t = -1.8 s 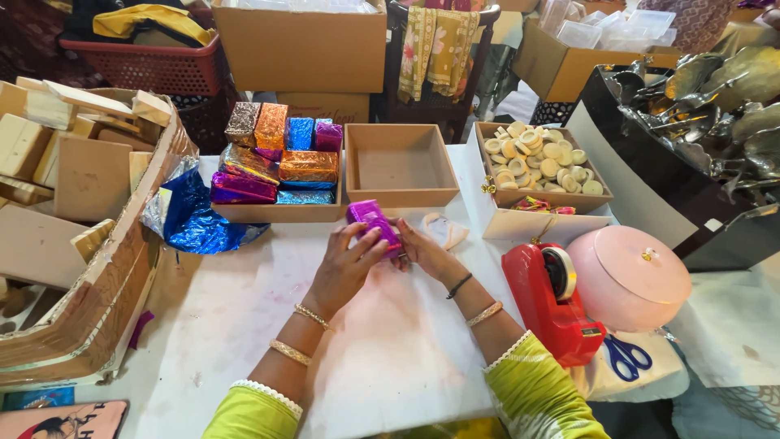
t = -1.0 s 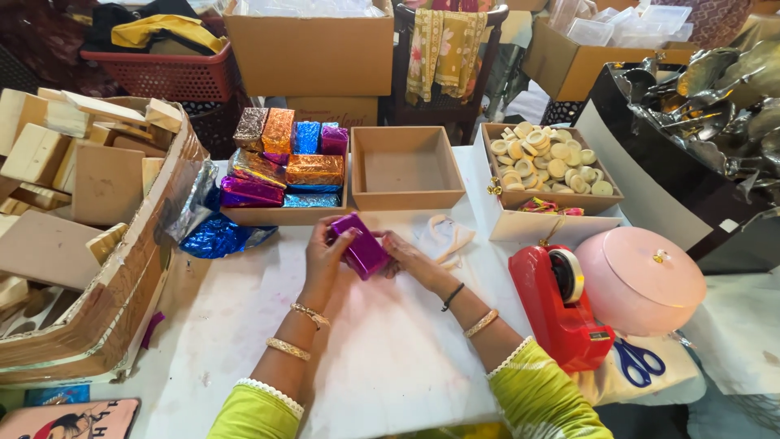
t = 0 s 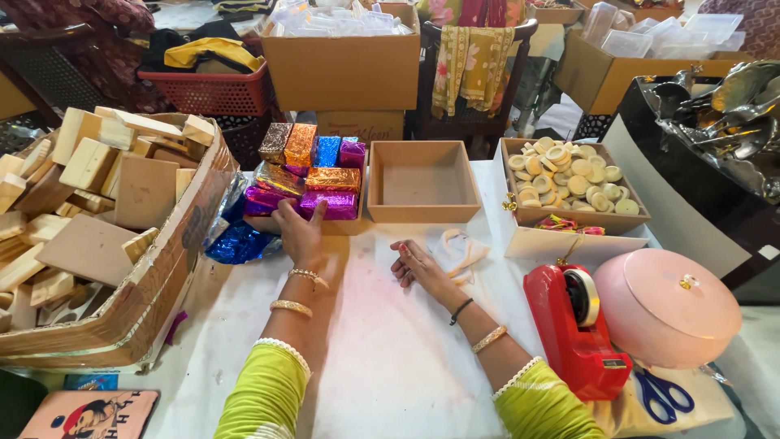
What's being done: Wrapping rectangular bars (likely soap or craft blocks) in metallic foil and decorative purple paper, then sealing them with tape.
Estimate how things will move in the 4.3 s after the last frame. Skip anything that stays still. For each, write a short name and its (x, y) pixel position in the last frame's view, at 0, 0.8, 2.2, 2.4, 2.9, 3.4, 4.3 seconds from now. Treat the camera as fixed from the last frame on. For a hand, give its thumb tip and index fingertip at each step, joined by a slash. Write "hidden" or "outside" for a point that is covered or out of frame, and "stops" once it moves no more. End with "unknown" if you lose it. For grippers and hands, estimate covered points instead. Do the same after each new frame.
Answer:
purple foil-wrapped bar: (330, 205) (321, 218) stops
white wiping cloth: (459, 255) (459, 255) (447, 258) (441, 253) (443, 257) (454, 267) (414, 269)
left hand: (326, 201)/(293, 204) (342, 216)/(306, 199) (201, 347)/(190, 354) (35, 434)/outside outside (7, 312)/outside (336, 274)/(326, 226)
right hand: (403, 246)/(392, 250) (401, 251)/(393, 254) (440, 261)/(447, 254) (433, 255)/(442, 247) (438, 256)/(445, 248) (441, 270)/(452, 259) (412, 261)/(419, 251)

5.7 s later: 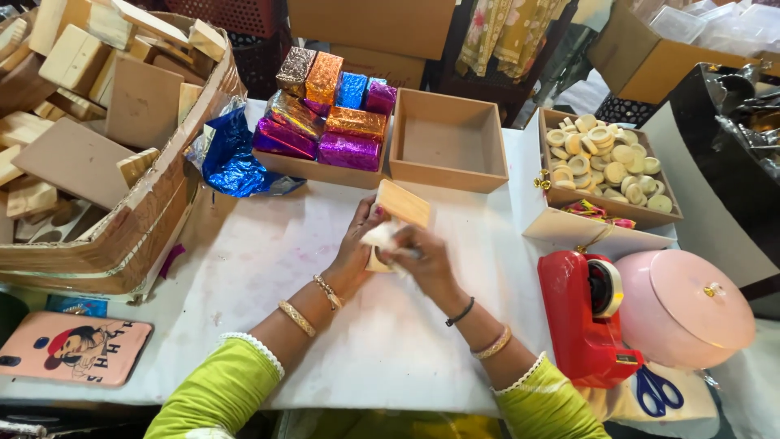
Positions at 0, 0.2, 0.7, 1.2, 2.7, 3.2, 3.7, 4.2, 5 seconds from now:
white wiping cloth: (383, 238) (402, 209) (434, 233) (386, 230) (453, 226) stops
wooden box with swivel lid: (390, 227) (396, 260) (408, 283) (391, 250) (391, 238) (385, 238) (387, 239) (386, 241) (386, 249)
left hand: (376, 206)/(386, 195) (397, 228)/(405, 213) (421, 260)/(434, 243) (377, 215)/(390, 203) (384, 225)/(368, 208) (376, 222)/(357, 197) (371, 218)/(356, 196) (367, 216)/(361, 201) (393, 225)/(390, 216)
right hand: (383, 265)/(393, 249) (419, 218)/(422, 201) (441, 209)/(445, 223) (394, 242)/(392, 221) (499, 174)/(497, 172) (558, 163)/(574, 155) (566, 148)/(591, 143) (568, 158)/(583, 148) (415, 183)/(410, 182)

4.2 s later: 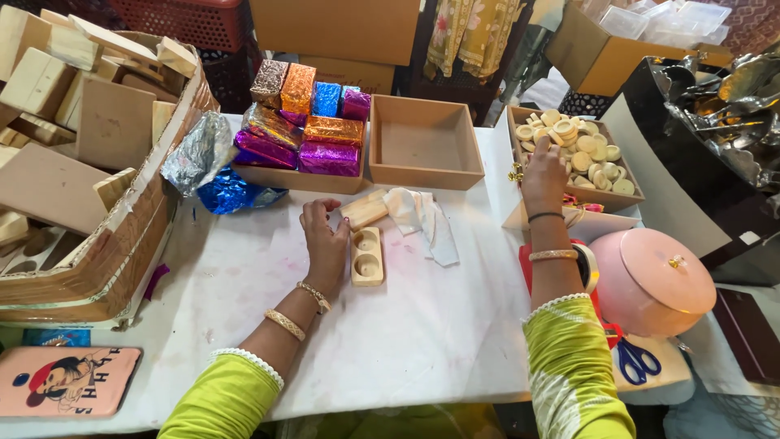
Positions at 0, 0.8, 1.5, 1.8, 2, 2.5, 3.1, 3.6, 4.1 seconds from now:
white wiping cloth: (422, 221) (422, 221) (422, 221) (422, 221) (422, 221) (420, 206) (437, 199) (449, 211) (449, 211)
wooden box with swivel lid: (367, 244) (367, 251) (367, 251) (368, 249) (368, 246) (366, 244) (372, 246) (371, 241) (384, 242)
small round wooden cap: hidden hidden (375, 223) (370, 241) (368, 262) (373, 268) (373, 268) (373, 268) hidden
left hand: (346, 221)/(339, 206) (372, 227)/(368, 218) (365, 243)/(364, 227) (356, 228)/(359, 218) (348, 218)/(346, 204) (356, 233)/(351, 199) (354, 238)/(358, 207) (358, 236)/(360, 210) (361, 256)/(373, 234)
right hand: (531, 153)/(543, 142) (389, 184)/(385, 184) (375, 214)/(373, 211) (370, 222)/(373, 219) (357, 249)/(362, 242) (390, 226)/(397, 211) (395, 217)/(409, 191) (361, 305)/(358, 230) (393, 266)/(390, 212)

